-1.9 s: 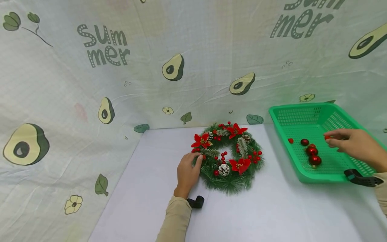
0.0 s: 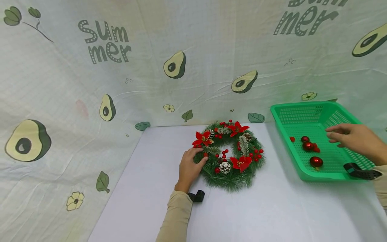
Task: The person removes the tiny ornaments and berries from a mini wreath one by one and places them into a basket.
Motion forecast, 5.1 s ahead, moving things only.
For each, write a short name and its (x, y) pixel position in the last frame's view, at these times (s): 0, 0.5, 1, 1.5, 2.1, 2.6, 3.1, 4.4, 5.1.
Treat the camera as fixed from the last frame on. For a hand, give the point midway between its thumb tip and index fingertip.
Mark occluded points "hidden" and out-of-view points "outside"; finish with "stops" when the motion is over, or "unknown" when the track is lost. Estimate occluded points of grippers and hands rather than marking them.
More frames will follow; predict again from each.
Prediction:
right hand: (333, 132) (311, 126) (288, 125) (267, 129) (242, 134) (222, 140) (212, 144) (209, 152) (209, 155)

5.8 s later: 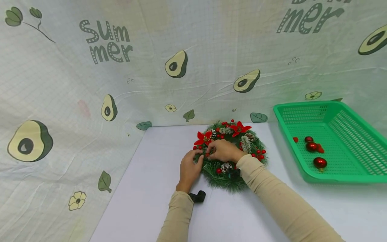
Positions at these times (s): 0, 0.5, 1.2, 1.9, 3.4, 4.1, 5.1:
small red ornament: (207, 155) (208, 154) (209, 153) (212, 148) (220, 146) (231, 144) (245, 139)
right hand: (209, 158) (210, 158) (213, 156) (214, 152) (222, 148) (233, 147) (247, 142)

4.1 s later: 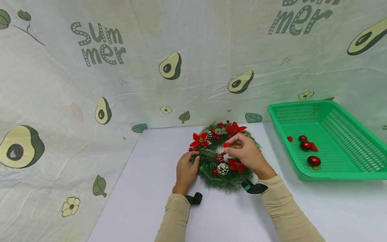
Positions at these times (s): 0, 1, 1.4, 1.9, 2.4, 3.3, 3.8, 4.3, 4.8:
small red ornament: (226, 145) (240, 140) (246, 138) (258, 135) (266, 131) (296, 134) (306, 134) (313, 133) (322, 132)
right hand: (228, 148) (242, 142) (248, 140) (260, 136) (268, 133) (298, 137) (311, 137) (318, 133) (327, 131)

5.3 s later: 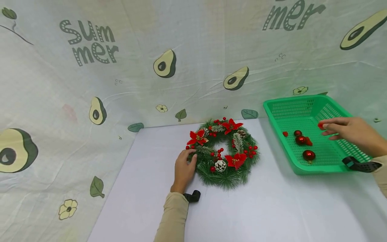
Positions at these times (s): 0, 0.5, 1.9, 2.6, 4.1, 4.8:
small red ornament: (321, 126) (320, 126) (303, 138) stops
left hand: (197, 154) (197, 154) (197, 154) (195, 153) (195, 144) (198, 141)
right hand: (326, 123) (325, 124) (326, 125) (320, 123) (299, 116) (275, 113)

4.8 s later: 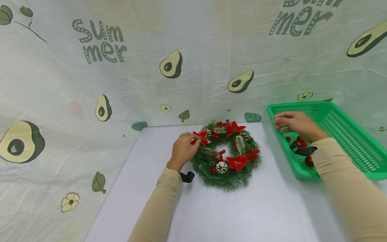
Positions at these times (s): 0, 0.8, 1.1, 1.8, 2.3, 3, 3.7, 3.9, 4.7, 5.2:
right hand: (278, 117) (249, 118) (239, 119) (226, 115) (219, 121) (216, 130) (215, 131) (215, 131) stops

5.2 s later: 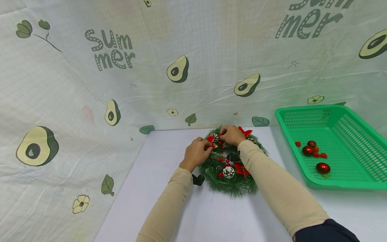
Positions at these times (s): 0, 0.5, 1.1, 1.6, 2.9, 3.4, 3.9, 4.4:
small red ornament: (221, 136) (220, 136) (220, 135) (222, 127) (227, 124) (230, 125) stops
right hand: (222, 137) (222, 137) (221, 135) (223, 128) (229, 123) (232, 126) stops

